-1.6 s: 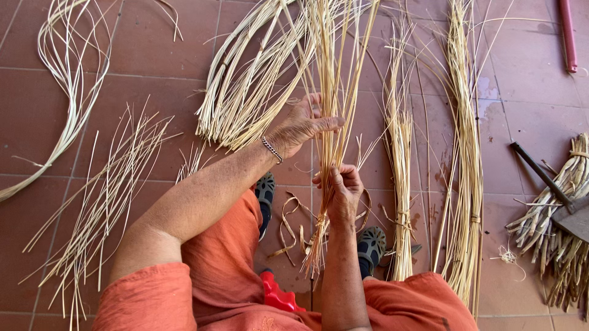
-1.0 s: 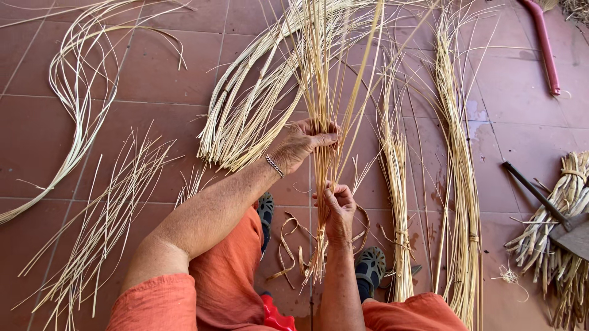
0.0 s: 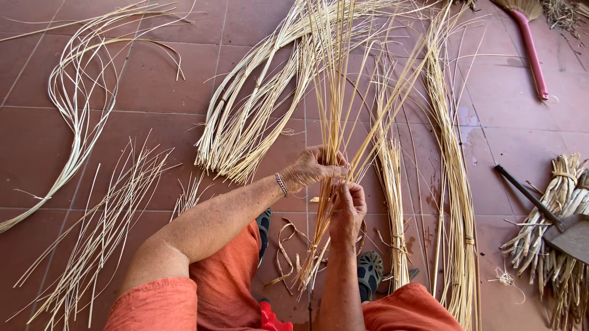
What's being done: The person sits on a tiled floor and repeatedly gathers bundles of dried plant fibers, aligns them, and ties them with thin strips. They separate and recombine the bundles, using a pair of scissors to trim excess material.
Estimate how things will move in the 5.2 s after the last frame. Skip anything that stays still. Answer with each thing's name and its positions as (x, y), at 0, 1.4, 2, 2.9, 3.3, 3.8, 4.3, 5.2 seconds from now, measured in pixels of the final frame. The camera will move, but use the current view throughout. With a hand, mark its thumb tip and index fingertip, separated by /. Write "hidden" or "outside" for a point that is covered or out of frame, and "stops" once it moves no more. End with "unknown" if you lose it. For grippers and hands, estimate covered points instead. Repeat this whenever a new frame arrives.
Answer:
slim tied bundle of golden fibers: (331, 138) (332, 140) (324, 140) (326, 139) (321, 155) (313, 158) (306, 160) (305, 122)
left hand: (342, 173)/(342, 166) (337, 163)/(335, 154) (319, 127)/(329, 129) (323, 134)/(318, 131) (318, 130)/(320, 119) unknown
right hand: (347, 187)/(345, 187) (353, 190)/(348, 183) (355, 189)/(350, 187) (347, 190)/(347, 185) (342, 190)/(339, 177) (312, 228)/(312, 203) (313, 202)/(307, 200) (305, 197)/(301, 191)

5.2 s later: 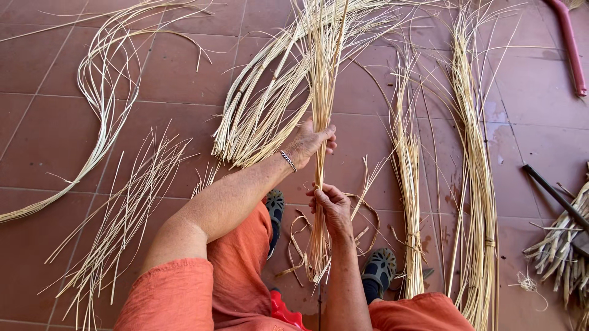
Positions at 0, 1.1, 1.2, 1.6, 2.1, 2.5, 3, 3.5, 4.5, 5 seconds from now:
slim tied bundle of golden fibers: (321, 115) (322, 146) (323, 143) (331, 143) (335, 145) (343, 139) (375, 137) (381, 140) (347, 135) (354, 140)
single thin fiber strand: hidden hidden hidden (314, 157) (315, 150) (323, 155) (306, 132) (312, 134) (323, 139) (324, 129)
left hand: (334, 126)/(330, 124) (319, 163)/(312, 160) (319, 160)/(310, 161) (314, 150)/(313, 151) (317, 138)/(316, 133) (322, 161)/(322, 153) (293, 155)/(295, 149) (249, 133)/(253, 134) (325, 140)/(324, 136) (327, 122)/(326, 118)
right hand: (319, 190)/(315, 184) (318, 183)/(311, 174) (318, 182)/(313, 173) (328, 182)/(318, 174) (317, 187)/(319, 182) (317, 188)/(322, 181) (362, 183)/(351, 177) (369, 187)/(367, 178) (343, 183)/(333, 177) (347, 183)/(338, 177)

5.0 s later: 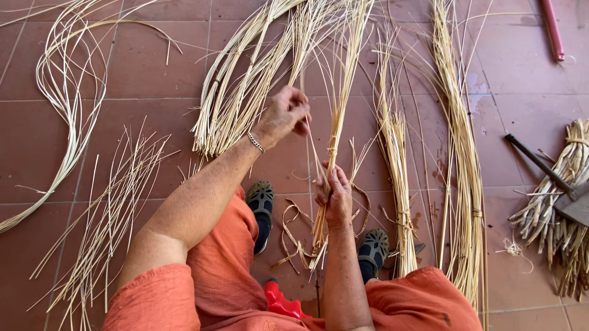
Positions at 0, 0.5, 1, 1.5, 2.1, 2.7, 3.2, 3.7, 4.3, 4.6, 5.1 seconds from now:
slim tied bundle of golden fibers: (338, 124) (336, 126) (334, 125) (340, 125) (342, 126) (330, 126) (331, 127) (327, 127) (318, 129) stops
single thin fiber strand: (306, 115) (304, 119) (303, 118) (309, 123) (317, 125) (314, 122) (314, 122) (309, 118) stops
left hand: (308, 107)/(307, 103) (306, 102)/(302, 99) (305, 101)/(301, 97) (312, 109)/(312, 112) (320, 113)/(320, 117) (317, 107)/(317, 109) (315, 112)/(314, 113) (313, 119)/(314, 119) (308, 105)/(308, 105) (313, 109)/(311, 109) (310, 109)/(308, 104)
right hand: (334, 168)/(325, 163) (328, 172)/(323, 164) (315, 177)/(324, 162) (315, 177)/(326, 162) (322, 173)/(329, 160) (314, 180)/(319, 162) (310, 181)/(320, 161) (324, 171)/(318, 161) (315, 173)/(311, 164) (315, 172)/(311, 163) unknown

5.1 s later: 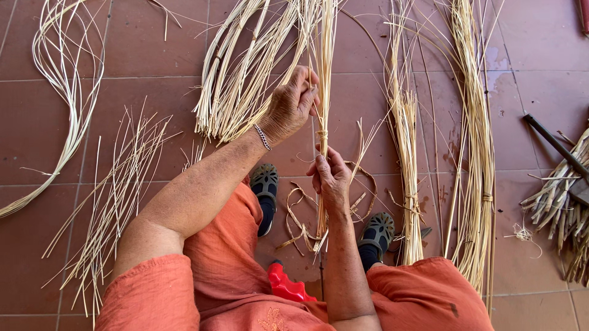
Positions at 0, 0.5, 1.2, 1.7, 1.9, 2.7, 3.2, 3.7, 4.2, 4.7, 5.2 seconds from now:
slim tied bundle of golden fibers: (325, 108) (326, 107) (326, 109) (322, 111) (319, 110) (313, 113) (312, 113) (311, 114) (311, 116) (320, 116) (323, 116)
left hand: (316, 87)/(314, 82) (320, 90)/(319, 85) (324, 97)/(322, 93) (321, 103)/(318, 103) (320, 109)/(315, 108) (309, 91)/(304, 96) (309, 95)/(306, 96) (305, 87)/(303, 90) (308, 92)/(303, 98) (314, 174)/(300, 173) (308, 175)/(299, 178)

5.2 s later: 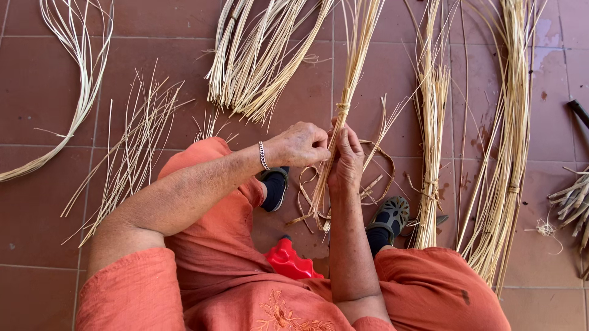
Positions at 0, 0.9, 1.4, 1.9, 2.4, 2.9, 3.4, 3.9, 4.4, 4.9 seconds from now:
slim tied bundle of golden fibers: (348, 90) (359, 92) (353, 91) (314, 73) (268, 57) (233, 42) (156, 72) outside (337, 2) outside
left hand: (326, 155)/(316, 158) (320, 203)/(310, 203) (336, 106)/(327, 111) (322, 41)/(323, 44) (272, 12)/(264, 9) outside (102, 12)/(106, 19) unknown
right hand: (345, 131)/(340, 121) (354, 130)/(345, 120) (352, 133)/(339, 131) (320, 153)/(315, 153) (312, 188)/(319, 184) (324, 182)/(332, 179) (324, 173)/(325, 168) (327, 110)/(314, 122) (306, 85)/(304, 86) (317, 106)/(318, 107)

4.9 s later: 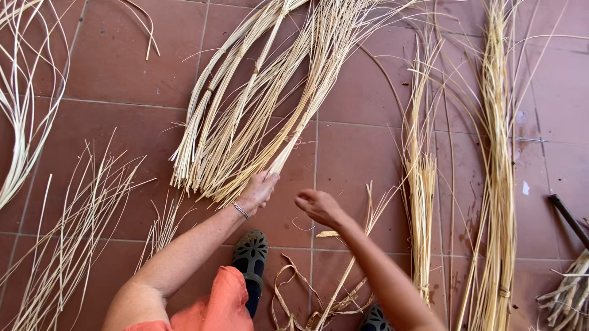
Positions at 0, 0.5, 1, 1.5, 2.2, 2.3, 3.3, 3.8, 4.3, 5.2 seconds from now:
slim tied bundle of golden fibers: (320, 92) (278, 90) (260, 119) (264, 120) (279, 125) stops
thick tied bundle of straw fibers: (421, 207) (421, 207) (421, 207) (421, 207) (421, 207) (421, 207) (450, 244) (435, 233) (429, 239) (409, 238)
small bunch of loose fiber strands: (357, 253) (357, 253) (357, 253) (357, 253) (357, 253) (357, 253) (324, 247) (342, 246) stops
left hand: (278, 175)/(277, 181) (246, 152)/(252, 160) (231, 178)/(231, 174) (220, 192)/(216, 188) (255, 229)/(250, 219) (271, 247)/(267, 239) (315, 253)/(306, 249) (420, 284)/(410, 273) (424, 290)/(424, 272) (406, 286)/(410, 263)
right hand: (298, 198)/(300, 195) (353, 296)/(346, 292) (354, 310)/(346, 307) (355, 306)/(354, 297) (413, 295)/(430, 292) (410, 290)/(426, 286) (455, 306)/(444, 303) (432, 305)/(440, 297) (427, 315)/(429, 314) (423, 312)/(417, 317)

